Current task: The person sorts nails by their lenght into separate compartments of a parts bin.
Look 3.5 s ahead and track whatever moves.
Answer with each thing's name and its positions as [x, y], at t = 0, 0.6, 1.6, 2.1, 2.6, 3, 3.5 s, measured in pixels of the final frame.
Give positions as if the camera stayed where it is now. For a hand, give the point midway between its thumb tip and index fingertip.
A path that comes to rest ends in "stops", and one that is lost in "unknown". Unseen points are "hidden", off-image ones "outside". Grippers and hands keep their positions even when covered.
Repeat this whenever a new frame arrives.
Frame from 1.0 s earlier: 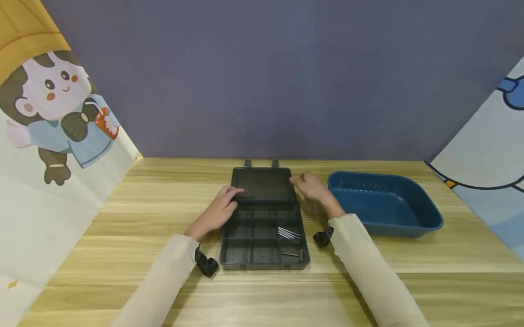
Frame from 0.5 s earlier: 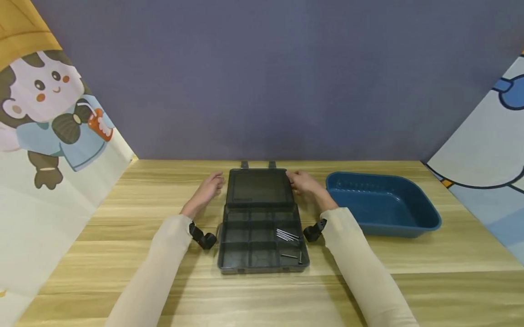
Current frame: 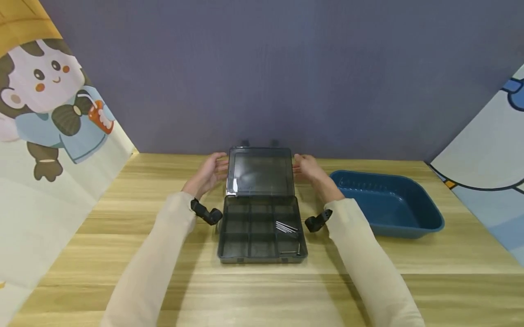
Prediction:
dark plastic parts bin with hinged lid: [261, 209] [260, 189] [259, 197] [260, 195] [259, 194] [259, 193] hidden
left hand: [225, 155] [226, 132] [215, 166] [220, 190] [227, 198] [231, 198] unknown
right hand: [298, 156] [301, 133] [302, 171] [295, 198] [293, 204] [290, 200] unknown

